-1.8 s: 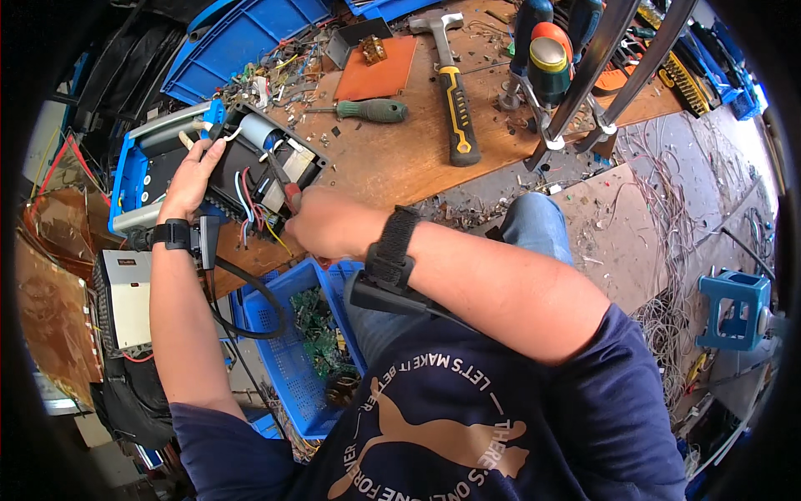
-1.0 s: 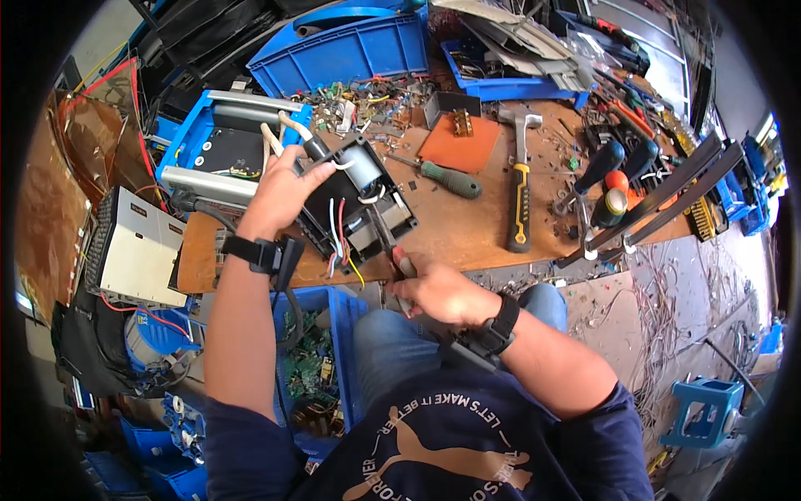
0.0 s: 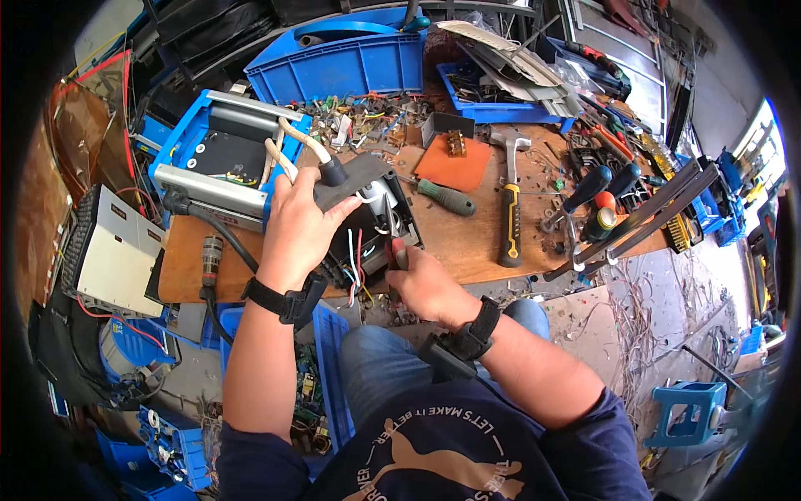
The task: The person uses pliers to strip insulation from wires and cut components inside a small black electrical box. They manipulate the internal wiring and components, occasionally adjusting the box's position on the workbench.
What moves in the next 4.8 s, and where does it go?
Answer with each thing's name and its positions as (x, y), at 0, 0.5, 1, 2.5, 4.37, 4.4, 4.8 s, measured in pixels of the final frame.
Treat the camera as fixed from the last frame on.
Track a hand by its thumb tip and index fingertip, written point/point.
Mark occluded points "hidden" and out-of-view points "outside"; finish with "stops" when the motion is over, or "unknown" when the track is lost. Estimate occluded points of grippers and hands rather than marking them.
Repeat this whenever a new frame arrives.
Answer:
red and grey long-nose pliers: (398, 245) (395, 251) (409, 243) (442, 262) (459, 283) (459, 283) (451, 255)
left hand: (353, 204)/(321, 179) (352, 201)/(319, 178) (351, 196)/(320, 173) (347, 188)/(318, 173) (342, 189)/(312, 177) (341, 188)/(312, 177) (336, 184)/(303, 156)
right hand: (387, 275)/(396, 262) (383, 275)/(381, 267) (408, 255)/(422, 255) (434, 284)/(428, 280) (458, 306)/(458, 301) (457, 305)/(456, 300) (444, 279)/(441, 278)

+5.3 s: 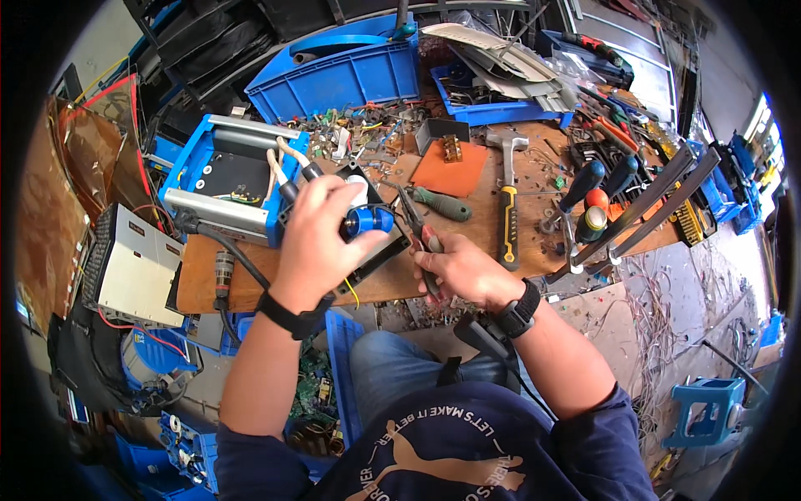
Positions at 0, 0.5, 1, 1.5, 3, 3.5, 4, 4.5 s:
red and grey long-nose pliers: (422, 235) (397, 242) (416, 239) (388, 263) (415, 246) (408, 243) (398, 240) (413, 243)
white insulating sheet: (358, 189) (358, 189) (358, 189) (358, 189) (351, 182) (349, 184) (342, 175) (340, 167)
blue cylindrical capacitor: (369, 222) (356, 225) (365, 211) (350, 202) (364, 205) (371, 215) hidden hidden
left hand: (374, 238)/(360, 190) (356, 232)/(350, 184) (351, 222)/(353, 185) (350, 207)/(331, 193) (347, 204)/(339, 212) (352, 210)/(344, 213) (341, 199)/(333, 203) (332, 195)/(328, 196)
right hand: (416, 258)/(417, 260) (399, 265)/(408, 256) (414, 264)/(414, 258) (385, 293)/(385, 287) (418, 276)/(415, 269) (411, 272)/(406, 266) (400, 271)/(397, 266) (420, 273)/(406, 260)

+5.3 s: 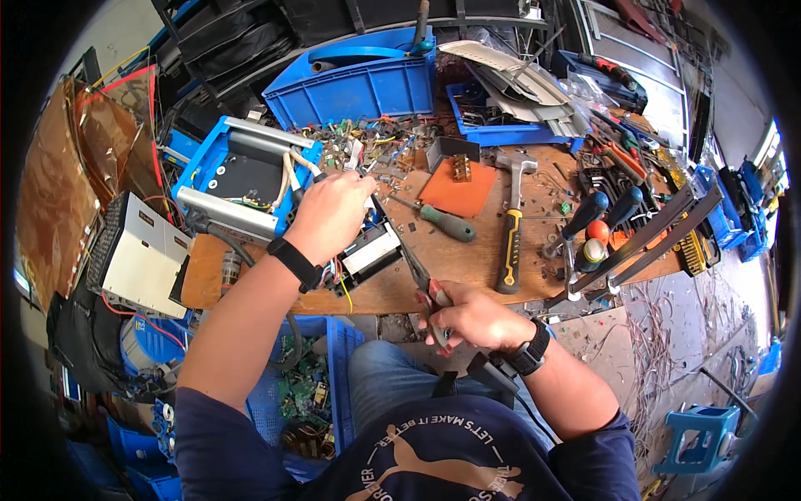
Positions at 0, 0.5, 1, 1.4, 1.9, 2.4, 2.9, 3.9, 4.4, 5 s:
red and grey long-nose pliers: (428, 289) (431, 306) (410, 281) (392, 272) (387, 270) (387, 262) (382, 263) (465, 319) (469, 321) (477, 319)
white insulating sheet: (369, 198) hidden hidden hidden hidden hidden hidden (351, 210) stops
left hand: (361, 199)/(362, 195) (366, 218)/(365, 211) (364, 221)/(372, 218) (366, 220)/(363, 222) (367, 220)/(364, 222) (377, 229)/(375, 231) (368, 225)/(368, 225) (338, 220)/(323, 181) (300, 270)/(281, 252) (318, 243)/(318, 231)
right hand: (435, 324)/(419, 305) (440, 339)/(421, 317) (411, 310)/(396, 296) (391, 298)/(381, 287) (386, 294)/(376, 283) (387, 283)/(376, 276) (379, 278)/(369, 276) (469, 340)/(449, 324) (473, 342)/(458, 327) (483, 341)/(465, 330)

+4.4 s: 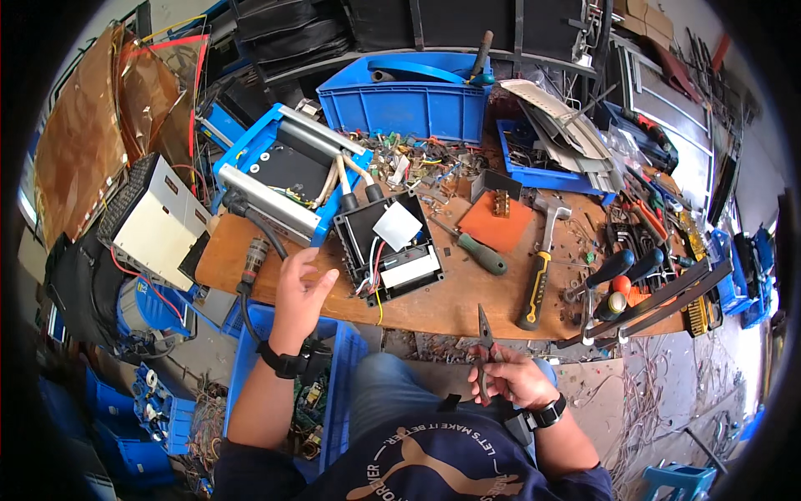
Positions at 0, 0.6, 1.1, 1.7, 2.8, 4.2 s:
red and grey long-nose pliers: (486, 349) (493, 349) (482, 344) (427, 295) (421, 293) (407, 305)
left hand: (334, 273)/(317, 251) (356, 250)/(356, 238) (381, 287)/(348, 240) (365, 276)/(347, 248) (353, 222)/(343, 199) (366, 209)/(373, 201)
right hand: (487, 369)/(473, 353) (495, 370)/(479, 357) (474, 369)/(467, 352) (434, 322)/(431, 317) (423, 313)/(430, 314) (403, 332)/(403, 332)

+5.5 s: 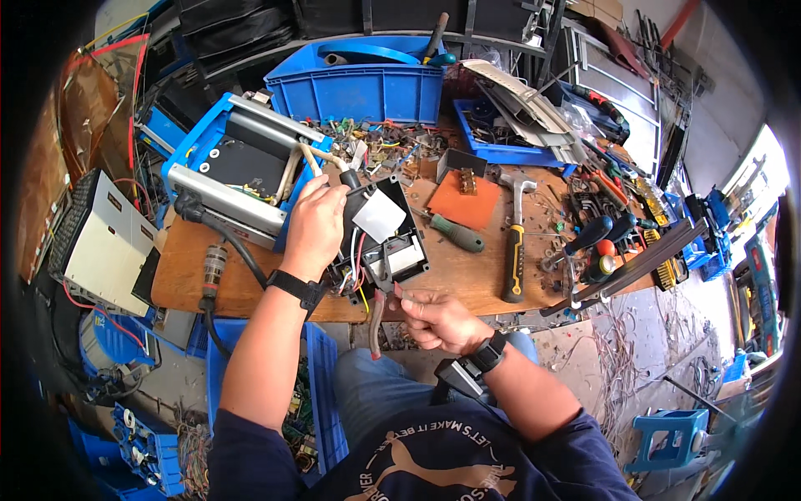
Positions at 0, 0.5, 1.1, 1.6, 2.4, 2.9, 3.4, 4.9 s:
white insulating sheet: (379, 215) (386, 235) (387, 228) (323, 198) (340, 195) stops
left hand: (341, 199)/(344, 191) (339, 201)/(343, 191) (383, 234)/(372, 219) (319, 199)/(306, 195) (330, 179)/(323, 188) (331, 189)/(323, 198) stops
right hand: (404, 300)/(391, 306) (405, 306)/(401, 295) (396, 306)/(394, 297) (392, 309)/(386, 297) (397, 307)/(389, 321) (407, 294)/(388, 306) (406, 300)/(406, 312) (395, 309)/(375, 323)

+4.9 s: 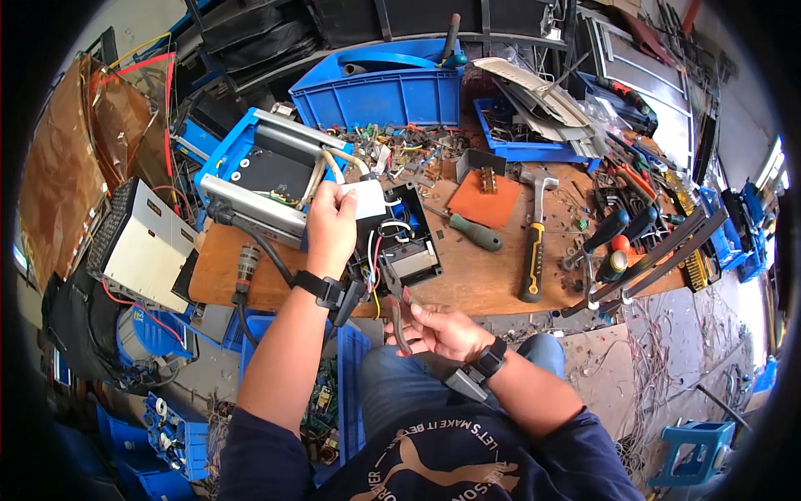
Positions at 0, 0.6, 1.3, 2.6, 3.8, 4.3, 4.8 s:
red and grey long-nose pliers: (399, 296) (409, 290) (467, 327) (473, 336) (448, 295) (420, 280) (407, 270)
white insulating sheet: (365, 199) (353, 191) (405, 152) (435, 193) stops
left hand: (349, 194)/(339, 204) (338, 181)/(336, 189) (412, 113)/(384, 119) (363, 259)/(352, 257) (366, 266)/(363, 256) (369, 262)/(366, 256) (374, 262)/(367, 257)
right hand: (409, 306)/(391, 319) (417, 307)/(419, 318) (479, 349)/(470, 359) (483, 358)/(476, 367) (461, 321)/(466, 316) (431, 300)/(446, 308) (420, 287)/(437, 300)

